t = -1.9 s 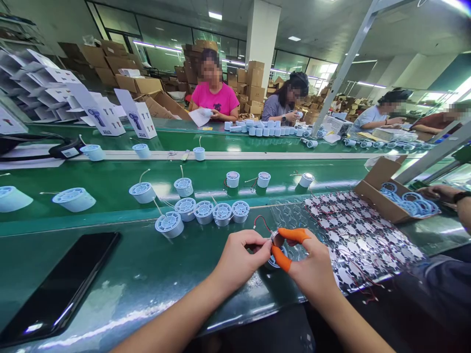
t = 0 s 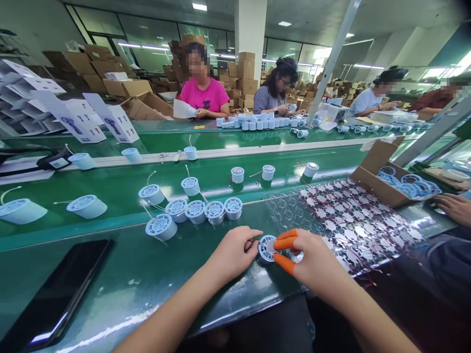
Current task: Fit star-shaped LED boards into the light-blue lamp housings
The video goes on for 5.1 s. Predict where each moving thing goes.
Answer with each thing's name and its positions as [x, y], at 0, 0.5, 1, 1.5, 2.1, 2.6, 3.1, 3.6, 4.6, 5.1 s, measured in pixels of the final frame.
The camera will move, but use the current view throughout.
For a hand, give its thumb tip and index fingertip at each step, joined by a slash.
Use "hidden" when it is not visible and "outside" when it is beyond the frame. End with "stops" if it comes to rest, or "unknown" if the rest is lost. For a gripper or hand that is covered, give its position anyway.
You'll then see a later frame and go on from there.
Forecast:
light-blue lamp housing: [268, 249] [266, 253] [283, 231] [241, 170] [242, 174] stops
star-shaped LED board: [271, 246] [268, 248] [280, 244] [242, 163] [242, 169] stops
light-blue lamp housing: [191, 185] [191, 185] [191, 185] [206, 180] [221, 174] [264, 238] [270, 243] stops
star-shaped LED board: hidden hidden hidden [321, 240] [322, 223] [291, 220] [282, 225] [276, 232] [273, 238] [274, 238]
left hand: [255, 243]/[265, 241] [267, 271]/[273, 257] [257, 244]/[255, 219] [238, 178]/[232, 168] [221, 173]/[223, 170] [262, 231]/[266, 228] [259, 229]/[257, 233] [260, 235]/[271, 226] [262, 236]/[268, 234] [263, 240]/[275, 242]
right hand: [277, 255]/[272, 249] [271, 253]/[268, 254] [268, 253]/[282, 209] [325, 242]/[316, 233] [321, 229]/[316, 223] [293, 228]/[294, 214] [280, 236]/[281, 216] [277, 244]/[274, 221] [278, 248]/[276, 247] [276, 244]/[271, 237]

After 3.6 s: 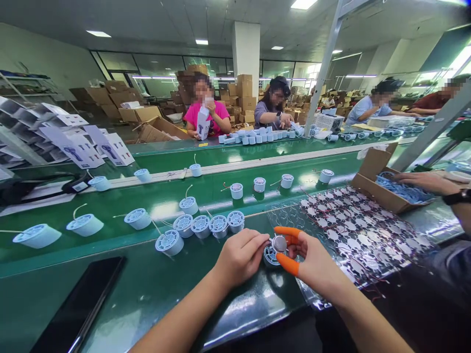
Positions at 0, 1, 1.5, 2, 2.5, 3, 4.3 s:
light-blue lamp housing: [272, 255] [273, 254] [274, 254] [275, 257] [274, 257] [282, 238] [247, 190]
star-shaped LED board: [279, 243] [276, 250] [276, 250] [274, 252] [274, 253] [279, 251] [247, 186]
light-blue lamp housing: [188, 205] [188, 205] [188, 205] [188, 205] [188, 205] [188, 205] [221, 196]
left hand: [262, 246]/[272, 238] [266, 247]/[272, 246] [266, 252]/[278, 253] [283, 273]/[278, 260] [286, 272]/[280, 256] [286, 276]/[277, 227] [227, 201]/[221, 190]
right hand: [279, 255]/[276, 232] [281, 259]/[279, 259] [279, 256]/[274, 249] [278, 254]/[273, 259] [280, 255]/[274, 258] [277, 257]/[291, 219] [325, 271]/[330, 271]

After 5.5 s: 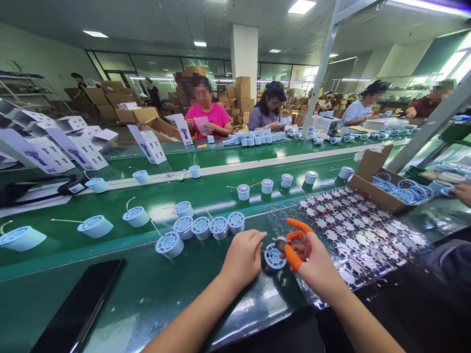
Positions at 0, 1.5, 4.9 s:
star-shaped LED board: [281, 245] [281, 252] [243, 190]
light-blue lamp housing: [183, 210] [183, 210] [268, 258]
left hand: [260, 244]/[270, 236] [262, 246]/[267, 245] [258, 246]/[263, 250]
right hand: [283, 247]/[288, 224] [281, 264]/[279, 246] [277, 253]/[281, 243]

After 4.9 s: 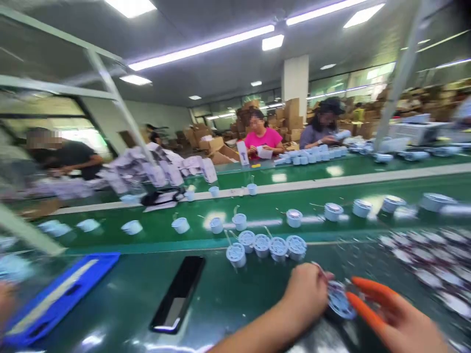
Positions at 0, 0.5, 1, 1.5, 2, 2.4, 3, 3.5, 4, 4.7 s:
light-blue lamp housing: [340, 299] [340, 293] [340, 293] [340, 293] [340, 293] [340, 293] [340, 293] [340, 293] [345, 280] [341, 291]
star-shaped LED board: [349, 287] [346, 290] [354, 281] [345, 290] [356, 284] [352, 285] [344, 287] [348, 284] [352, 280] [353, 278]
left hand: [320, 279]/[327, 286] [321, 270]/[322, 285] [324, 278]/[326, 283] [321, 275]/[332, 285] [320, 284]/[326, 288] [331, 281]/[326, 291] [318, 269]/[323, 276] [319, 272]/[319, 279] [322, 279]/[324, 287] [333, 284]/[325, 267]
right hand: [349, 297]/[353, 285] [350, 296]/[347, 286] [352, 283]/[358, 276] [349, 303]/[346, 286] [349, 289]/[357, 281] [346, 292]/[354, 281] [344, 299]/[347, 284] [344, 293]/[350, 283] [347, 288]/[356, 276] [349, 285]/[354, 270]

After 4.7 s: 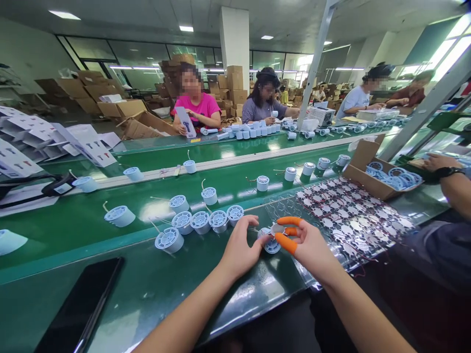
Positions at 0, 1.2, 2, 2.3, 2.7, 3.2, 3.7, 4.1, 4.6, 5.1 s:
star-shaped LED board: [277, 228] [275, 235] [273, 234] [273, 233] [273, 234] [273, 235] [272, 234] [286, 223] [290, 223] [300, 220]
light-blue lamp housing: [209, 195] [209, 195] [209, 195] [209, 195] [209, 195] [209, 195] [209, 195] [209, 195] [256, 204] [246, 205]
left hand: [265, 238]/[259, 227] [259, 231]/[254, 241] [255, 235]/[252, 244] [258, 230]/[259, 237] [259, 233]/[258, 233] [254, 235]/[264, 230] [251, 242]/[258, 241] [259, 205]/[260, 193] [255, 203]/[251, 195] [302, 230]/[297, 228]
right hand: [275, 235]/[279, 222] [276, 245]/[277, 235] [275, 243]/[274, 232] [274, 243]/[273, 231] [274, 243]/[273, 231] [274, 244]/[273, 232] [274, 244]/[273, 233] [284, 234]/[285, 221] [287, 233]/[290, 220] [302, 232]/[301, 216]

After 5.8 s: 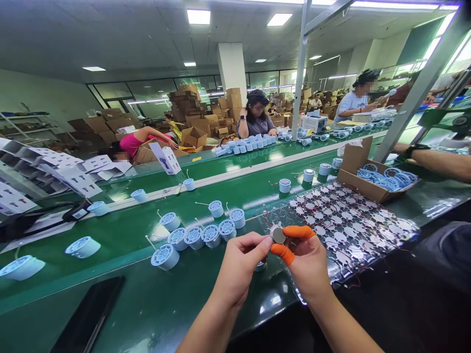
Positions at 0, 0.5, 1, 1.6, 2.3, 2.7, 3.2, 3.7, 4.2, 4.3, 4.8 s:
star-shaped LED board: [277, 234] [277, 232] [282, 228] [278, 230] [288, 224] [274, 228] [264, 246] [260, 257] [260, 252] [259, 255] [257, 255]
light-blue lamp housing: [216, 209] [216, 209] [216, 209] [216, 209] [205, 228] [198, 239] [178, 261] stops
left hand: [275, 241]/[276, 248] [274, 238]/[274, 238] [275, 236]/[277, 237] [272, 234]/[271, 241] [244, 205]/[244, 199] [205, 228]/[205, 214] [210, 262]/[218, 239] [245, 256]/[259, 254] [243, 250]/[250, 244] [245, 253]/[252, 242] [247, 262]/[260, 251]
right hand: [271, 247]/[286, 233] [273, 244]/[285, 230] [286, 232]/[294, 227] [282, 234]/[291, 229] [292, 228]/[294, 223] [274, 233]/[278, 224] [255, 249]/[264, 235] [259, 271]/[257, 249] [267, 261]/[261, 256] [266, 261]/[261, 256] [261, 262]/[255, 257]

